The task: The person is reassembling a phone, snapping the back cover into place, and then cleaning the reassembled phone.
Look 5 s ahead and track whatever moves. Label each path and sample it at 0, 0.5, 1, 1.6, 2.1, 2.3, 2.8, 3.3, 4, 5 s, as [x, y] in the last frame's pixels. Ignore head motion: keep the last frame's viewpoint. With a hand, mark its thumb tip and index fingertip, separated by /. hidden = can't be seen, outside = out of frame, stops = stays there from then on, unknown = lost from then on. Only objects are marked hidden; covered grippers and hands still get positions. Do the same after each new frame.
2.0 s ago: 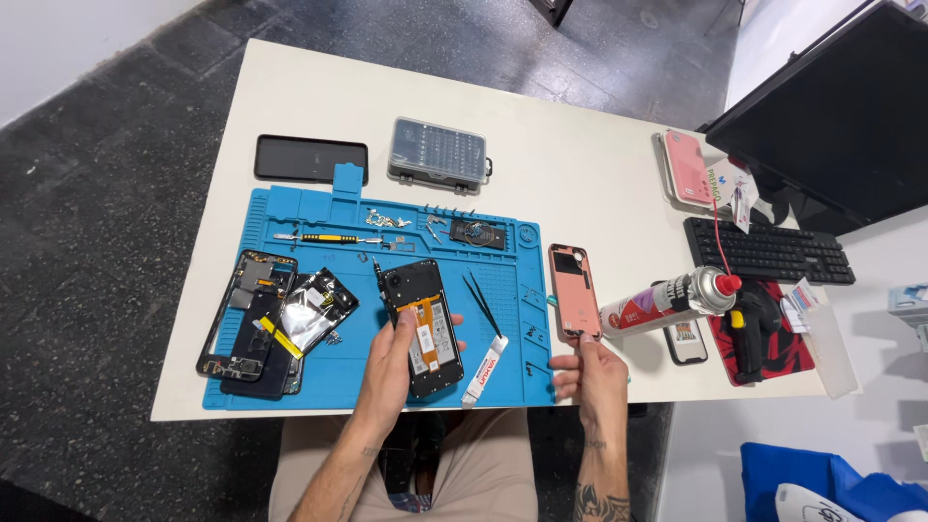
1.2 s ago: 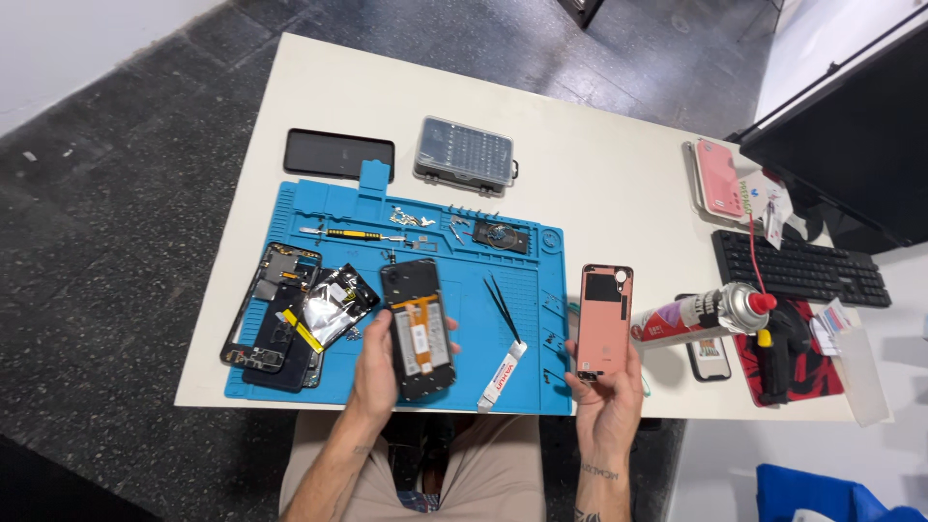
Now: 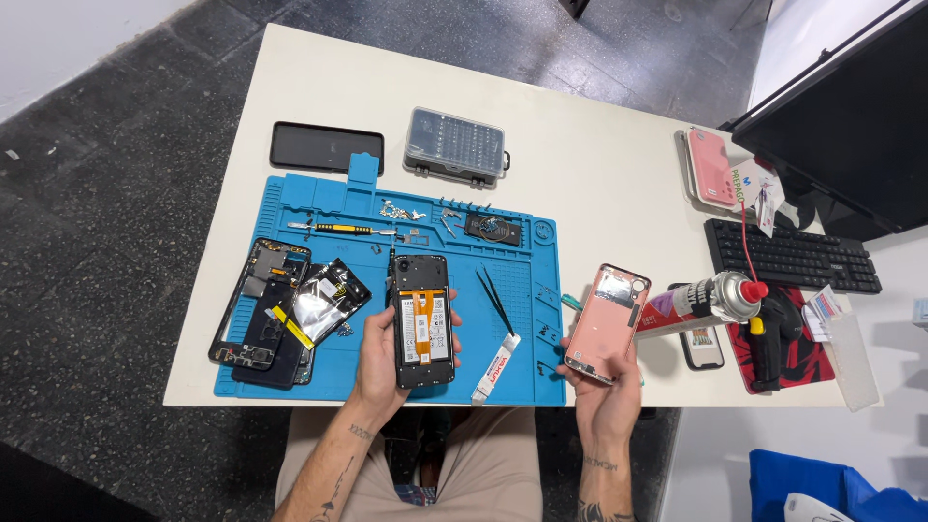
pink phone back cover: [606, 322] [454, 323] [444, 312] [450, 337] [430, 341] [429, 341] [429, 349] [418, 357] [402, 359] [398, 363]
smartphone with pink back: [422, 320] [420, 296] [437, 313] [448, 332] [431, 334] [431, 333] [432, 340] [425, 345] [408, 349] [406, 351]
left hand: [397, 304]/[454, 290] [418, 318]/[456, 311] [425, 319]/[460, 304] [428, 361]/[444, 341] [399, 356]/[413, 333] [401, 356]/[413, 331] [402, 361]/[416, 340] [404, 369]/[416, 348] [402, 369]/[412, 341] [400, 375]/[410, 342]
right hand: [612, 352]/[615, 313] [439, 368]/[462, 322] [424, 362]/[450, 309] [482, 330]/[467, 317] [478, 342]/[462, 326] [477, 341]/[462, 327] [465, 352]/[464, 342] [435, 362]/[444, 349] [430, 361]/[415, 344] [423, 367]/[419, 347]

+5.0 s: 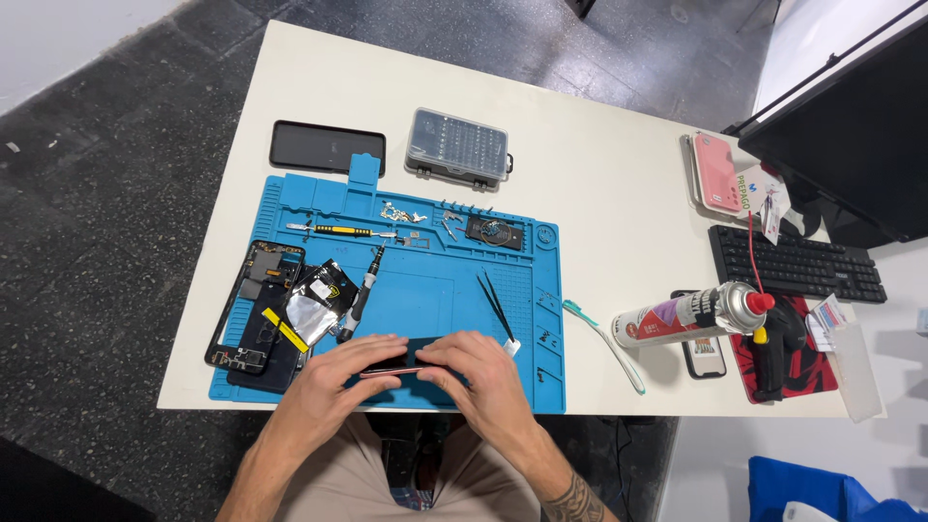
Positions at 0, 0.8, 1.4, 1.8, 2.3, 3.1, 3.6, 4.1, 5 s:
pink phone back cover: [394, 371] [419, 385] [412, 368] [441, 388] [444, 398] [416, 355] [427, 350] [449, 368] [467, 332]
smartphone with pink back: [403, 358] [426, 372] [415, 365] [434, 356] [438, 356] [417, 349] [427, 346] [449, 361] [467, 332]
left hand: [396, 383]/[407, 349] [405, 397]/[418, 371] [387, 372]/[402, 355] [420, 401]/[435, 366] [435, 404]/[445, 375] [374, 368]/[386, 343] [369, 359]/[381, 340] [431, 374]/[442, 351] [447, 346]/[453, 334]
right hand: [420, 376]/[416, 355] [451, 385]/[449, 367] [459, 359]/[450, 344] [460, 393]/[447, 372] [457, 406]/[451, 381] [471, 357]/[457, 342] [479, 349]/[464, 337] [481, 385]/[465, 356] [513, 290]/[495, 297]

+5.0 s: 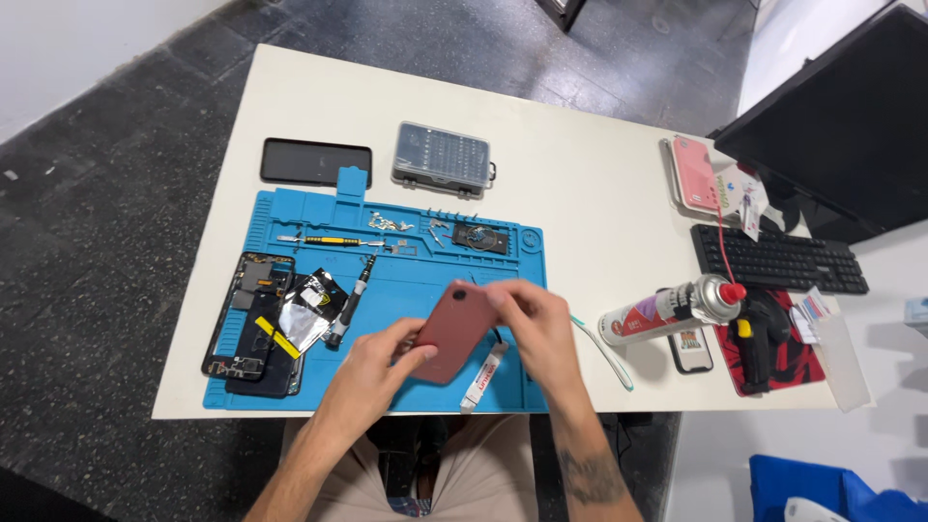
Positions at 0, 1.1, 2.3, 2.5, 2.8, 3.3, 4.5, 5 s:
pink phone back cover: [452, 332] [422, 329] [422, 329] [422, 329] [422, 329] [422, 329] [422, 329] [424, 312]
smartphone with pink back: [452, 332] [422, 329] [422, 329] [422, 329] [422, 329] [422, 329] [422, 329] [424, 312]
green toothbrush: [600, 347] [573, 319] [436, 387] [431, 374] [431, 376] [421, 288] [457, 374] [569, 315]
left hand: [433, 347]/[440, 335] [354, 331]/[336, 323] [381, 357]/[393, 341] [371, 356]/[387, 336] [364, 351]/[378, 340] [367, 354]/[381, 341] [423, 392]/[405, 338] [455, 348]/[399, 297]
right hand: [494, 289]/[478, 298] [565, 316]/[560, 304] [487, 393]/[436, 383] [470, 377]/[431, 367] [469, 383]/[429, 367] [479, 307]/[416, 279] [520, 410]/[451, 363] [562, 327]/[577, 313]

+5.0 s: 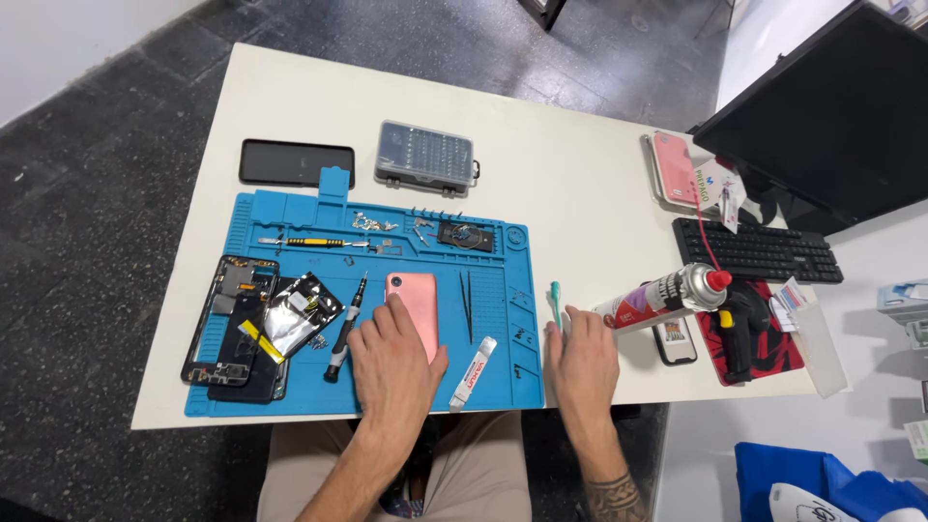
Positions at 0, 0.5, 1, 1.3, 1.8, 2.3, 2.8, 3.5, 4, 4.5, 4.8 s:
pink phone back cover: [415, 312] [390, 373] hidden hidden hidden hidden hidden hidden hidden hidden hidden
smartphone with pink back: [415, 312] [399, 360] [411, 323] [409, 297] [426, 143] [436, 148] stops
green toothbrush: [558, 312] [572, 336] stops
black and silver screwdriver: [347, 328] [347, 328] [347, 328] [347, 328] [347, 328] [347, 328] [429, 300] [369, 325] [312, 168] [372, 318] [452, 323]
black and yellow foil pouch: [294, 318] [294, 318] [294, 318] [294, 318] [294, 318] [302, 284] [342, 310] [338, 341] [313, 207] stops
black phone midframe: [231, 320] [231, 320] [231, 320] [231, 320] [231, 320] [231, 320] [231, 320] [231, 320] [211, 285] [304, 294] [405, 339]
left hand: [446, 347]/[389, 297] [435, 349]/[416, 335] [364, 278]/[423, 318] [382, 280]/[407, 302] [292, 330]/[284, 315] [304, 317]/[301, 303] [313, 322]/[317, 310] [315, 350]/[321, 344] [257, 321]/[181, 290] [354, 343]/[272, 298] [327, 348]/[254, 320]
right hand: [552, 324]/[567, 310] [426, 355]/[411, 305] [429, 352]/[420, 289] [419, 332]/[413, 269] [441, 171]/[437, 131] [390, 292]/[368, 287] [421, 320]/[418, 317] [357, 342]/[358, 326] [325, 192]/[331, 189] [357, 331]/[348, 326] [439, 330]/[427, 344]

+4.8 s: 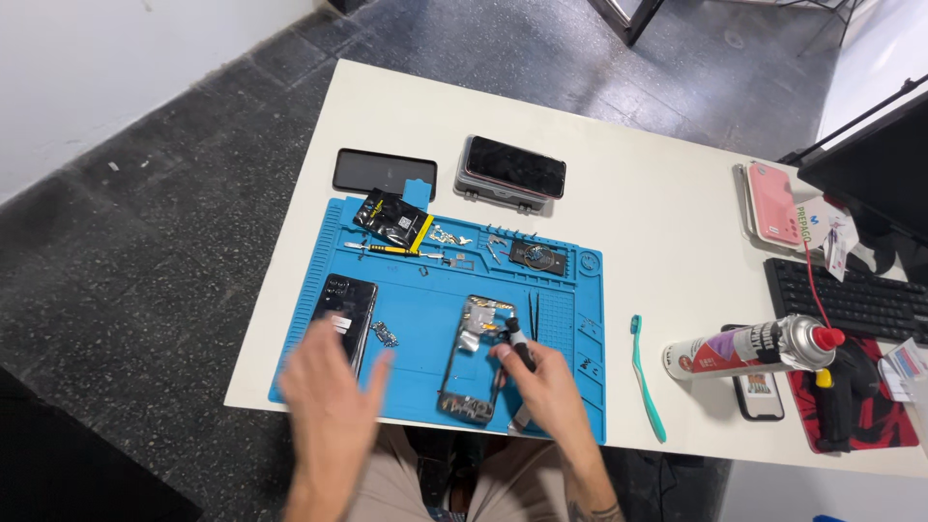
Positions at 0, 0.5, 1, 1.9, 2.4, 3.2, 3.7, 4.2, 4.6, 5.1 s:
black and silver screwdriver: [521, 345] [518, 346] [448, 390] [498, 362] [480, 357] [448, 338] [421, 393] [420, 437] [397, 403] [448, 385]
black phone midframe: [477, 358] [499, 339] [499, 339] [499, 339] [499, 339] [499, 339] [472, 336] stops
dark phone back cover: [341, 322] [339, 343] [323, 341] [445, 367] [462, 381] [452, 371] [467, 352] [469, 355] [460, 346] [495, 333]
opened phone with exposed circuit board: [350, 350] [350, 350] [350, 350] [350, 350] [347, 328] [341, 333] [320, 317] [330, 326] [331, 330] [354, 340]
left hand: [393, 354]/[329, 319] [325, 332]/[302, 328] [291, 330]/[298, 335] [301, 343]/[305, 341] [368, 343]/[302, 338] [359, 335]/[298, 329] [311, 317]/[304, 322] [314, 323]/[320, 333] [313, 327]/[322, 337] [341, 332]/[355, 341]
right hand: [500, 347]/[487, 359] [502, 347]/[519, 335] [438, 403]/[457, 376] [477, 370]/[466, 357] [462, 367]/[467, 355] [434, 345]/[444, 347] [416, 404]/[425, 397] [428, 455]/[432, 429] [398, 422]/[395, 397] [446, 402]/[459, 372]

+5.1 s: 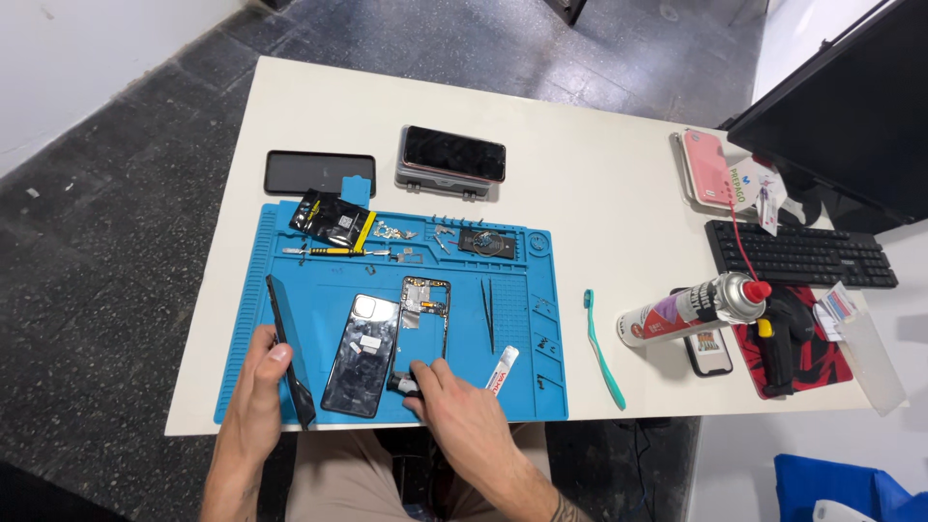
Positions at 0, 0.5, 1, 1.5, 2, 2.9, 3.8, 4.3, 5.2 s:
black and silver screwdriver: [405, 384] [454, 381] [463, 380] [477, 379] [479, 376] [460, 380] [495, 357] [467, 404] [423, 319]
black phone midframe: [420, 328] [433, 326] [470, 324] [474, 327] [471, 319] stops
dark phone back cover: [362, 355] [362, 355] [362, 355] [362, 355] [382, 342] [313, 326] [335, 340] stops
opened phone with exposed circuit board: [290, 351] [369, 345] [399, 350] [402, 351] [410, 357] stops
left hand: [281, 344]/[302, 351] [385, 344]/[363, 352] [427, 359]/[367, 352] [409, 327]/[367, 342] [382, 337]/[348, 338] [333, 325]/[298, 333] [386, 371]/[406, 326] [405, 381]/[415, 379] [297, 330]/[286, 338]
right hand: [405, 402]/[416, 369] [452, 393]/[451, 374] [470, 392]/[473, 375] [486, 389]/[486, 378] [482, 390]/[485, 376] [462, 389]/[460, 378] [486, 363]/[480, 358] [446, 415]/[445, 394] [423, 334]/[412, 299]

